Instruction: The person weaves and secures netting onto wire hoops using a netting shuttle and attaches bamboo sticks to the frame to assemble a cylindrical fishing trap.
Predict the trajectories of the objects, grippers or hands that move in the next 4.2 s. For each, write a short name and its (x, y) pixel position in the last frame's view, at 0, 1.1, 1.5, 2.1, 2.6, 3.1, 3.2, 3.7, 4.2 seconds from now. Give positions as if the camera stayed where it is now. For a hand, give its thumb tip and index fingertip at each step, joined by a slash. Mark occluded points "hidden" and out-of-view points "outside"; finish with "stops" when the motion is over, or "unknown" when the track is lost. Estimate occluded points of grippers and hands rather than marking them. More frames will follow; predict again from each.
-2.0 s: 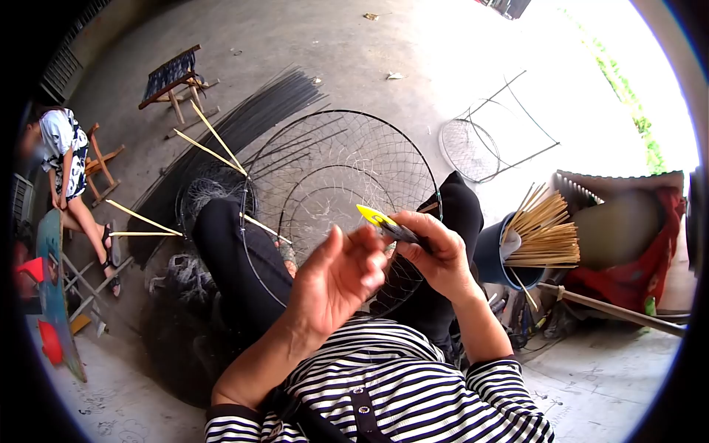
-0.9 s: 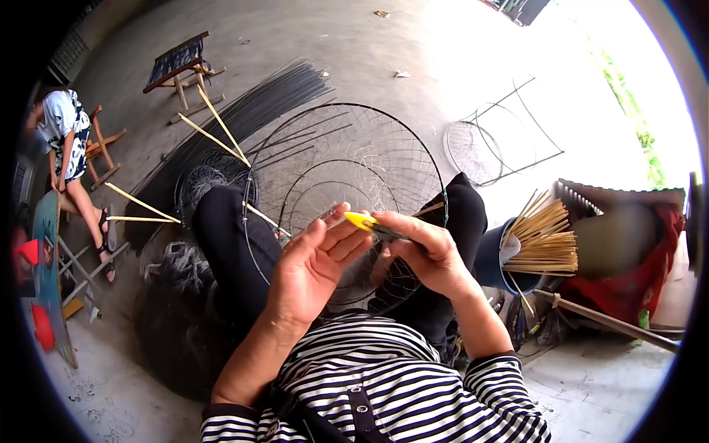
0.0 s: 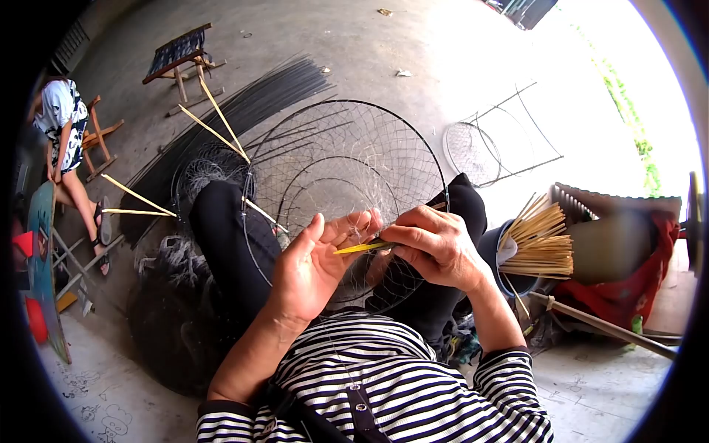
yellow netting shuttle: (374, 245) (539, 378) (419, 429) (305, 213) (311, 218) (301, 226) (297, 226) (245, 236) (250, 245)
wire hoop net trap with bamboo sticks: (345, 196) (345, 196) (345, 196) (343, 205) (349, 217) (348, 225) (349, 225) (343, 221) (338, 227)
left hand: (315, 215)/(366, 214) (338, 181)/(346, 172) (293, 152)/(316, 150) (352, 238)/(316, 208) (281, 273)/(291, 259) (259, 229)/(270, 232) (260, 227)/(271, 232) (220, 231)/(228, 231) (268, 251)/(267, 245)
right hand: (398, 249)/(385, 232) (420, 401)/(389, 387) (388, 418)/(346, 423) (316, 229)/(320, 223) (318, 221)/(318, 220) (304, 228)/(307, 230) (300, 227)/(304, 229) (312, 227)/(313, 223) (299, 245)/(301, 240)

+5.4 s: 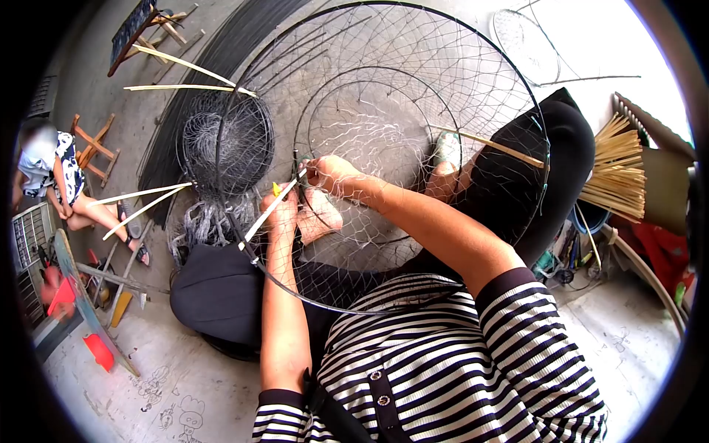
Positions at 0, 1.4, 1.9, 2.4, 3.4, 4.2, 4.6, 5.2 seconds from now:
yellow netting shuttle: (278, 195) (296, 185) (328, 202) (390, 233) hidden hidden hidden hidden
wire hoop net trap with bamboo sticks: (380, 153) (397, 132) (322, 51) (310, 33) stops
left hand: (290, 186)/(287, 187) (298, 180)/(300, 182) (316, 171)/(317, 169) (382, 199)/(384, 191) (374, 183)/(378, 183) (396, 228)/(400, 228) (399, 231)/(403, 228) (398, 151)/(403, 147)
right hand: (311, 183)/(310, 179) (455, 266)/(445, 238) (377, 226)/(347, 210) (400, 254)/(408, 235) unknown

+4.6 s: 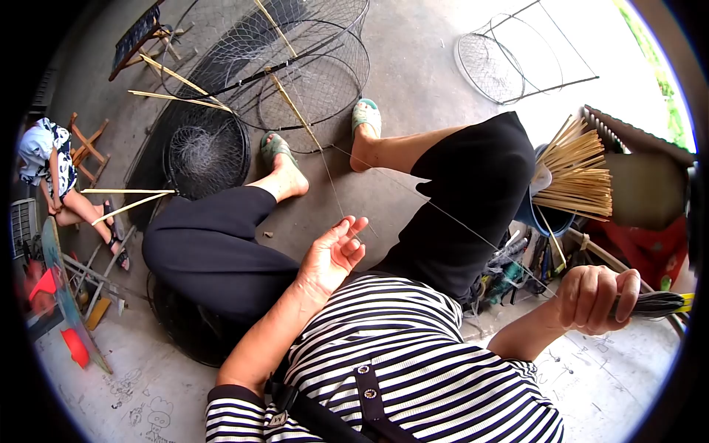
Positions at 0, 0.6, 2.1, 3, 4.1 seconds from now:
yellow netting shuttle: (649, 305) (644, 366) (638, 370) (315, 143) (494, 329)
left hand: (344, 223)/(349, 222) (346, 156)/(350, 152) (327, 163)/(327, 161) (328, 177)/(331, 175) (347, 172)/(351, 169)
right hand: (629, 319)/(619, 312) (626, 360)/(624, 358) (582, 401)/(567, 391) (313, 159)/(317, 156) (475, 327)/(464, 324)

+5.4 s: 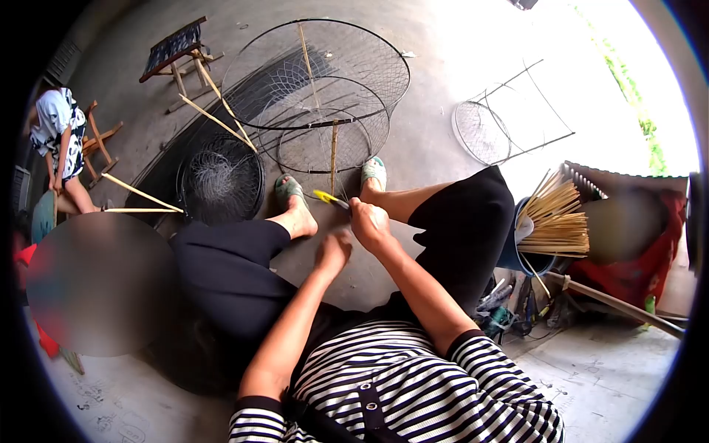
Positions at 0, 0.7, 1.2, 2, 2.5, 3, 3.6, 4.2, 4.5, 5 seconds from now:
yellow netting shuttle: (340, 204) (318, 206) (322, 182) (331, 184) (327, 180) (325, 177) (322, 172) (323, 193) (328, 225) (315, 249)
left hand: (350, 240)/(352, 239) (346, 207)/(337, 195) (327, 190)/(323, 188) (329, 186)/(337, 191) (327, 180)/(326, 180) (325, 179)/(326, 179) (318, 176)/(315, 174) (319, 190)/(318, 188) (332, 202)/(329, 197) (326, 219)/(322, 215)
right hand: (349, 211)/(353, 206) (327, 204)/(331, 197) (336, 187)/(337, 182) (343, 189)/(345, 190) (330, 185)/(336, 180) (331, 184)/(336, 180) (330, 181)/(335, 174) (361, 215)/(363, 194) (492, 245)/(505, 236) (493, 259)/(503, 250)

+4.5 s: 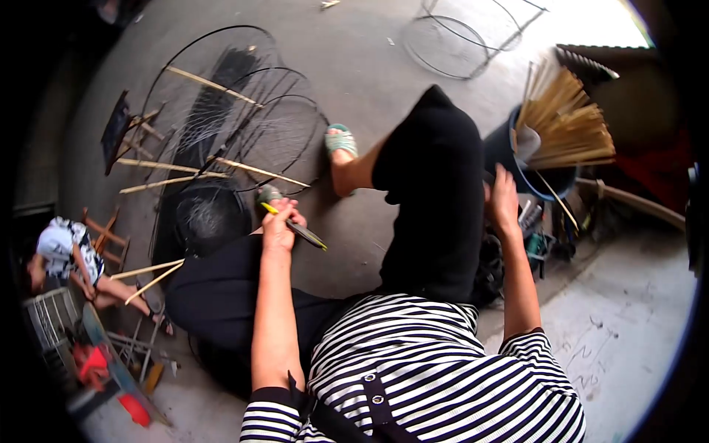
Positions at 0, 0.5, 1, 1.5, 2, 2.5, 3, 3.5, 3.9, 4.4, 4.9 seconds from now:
yellow netting shuttle: (297, 227) (293, 256) (302, 211) (294, 243) (268, 219) (299, 243) (345, 209) (276, 169) (328, 159) (319, 138) hidden
wire hoop net trap with bamboo sticks: (233, 116) (233, 116) (233, 116) (233, 116) (233, 116) (233, 116) (233, 116) (253, 124) (278, 122) (273, 131) (199, 196)
dark knife: hidden hidden (445, 181) (307, 221) (326, 223) hidden hidden hidden hidden hidden hidden
left hand: (291, 203)/(287, 199) (290, 224)/(287, 220) (292, 187)/(294, 188) (301, 230)/(305, 229) (281, 204)/(285, 204) (300, 209)/(311, 211) (205, 199)/(194, 171) (206, 162)/(207, 160) (205, 150)/(213, 148) (227, 194)/(219, 172) unknown
right hand: (487, 182)/(501, 166) (498, 194)/(508, 179) (425, 232)/(429, 192) (313, 228)/(309, 213) (331, 232)/(316, 213) (494, 213)/(499, 198) (329, 228)/(326, 201) (280, 161)/(259, 151) (302, 154)/(296, 152) (293, 131)/(286, 125) unknown

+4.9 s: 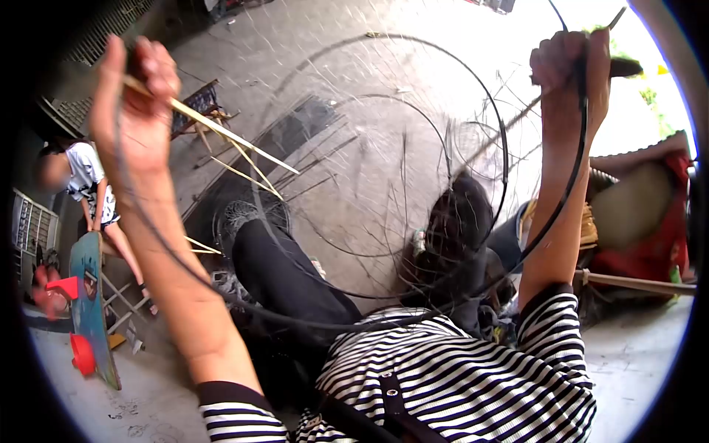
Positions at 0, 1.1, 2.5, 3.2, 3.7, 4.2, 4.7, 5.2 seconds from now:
yellow netting shuttle: (604, 69) (465, 222) (238, 199) (278, 210) (303, 197) (506, 94) (439, 155) (474, 191)
wire hoop net trap with bamboo sticks: (360, 177) (374, 232) (223, 215) (249, 227) (255, 226) stops
wire hoop net trap frame: (501, 132) (501, 132) (501, 132) (501, 132) (501, 132) (506, 125) (409, 121) (381, 162)
left hand: (115, 46)/(148, 51) (292, 231)/(293, 220) (211, 258)/(204, 257) (220, 257)/(218, 256) (220, 258)/(213, 260) (221, 282)/(211, 282) (210, 228)/(204, 220) (259, 198)/(258, 180)
right hand: (594, 32)/(570, 55) (449, 225)/(453, 207) (248, 195)/(236, 181) (283, 215)/(280, 204) (301, 200)/(298, 193) (504, 95)/(508, 88) (448, 149)/(439, 145) (468, 173)/(465, 165)

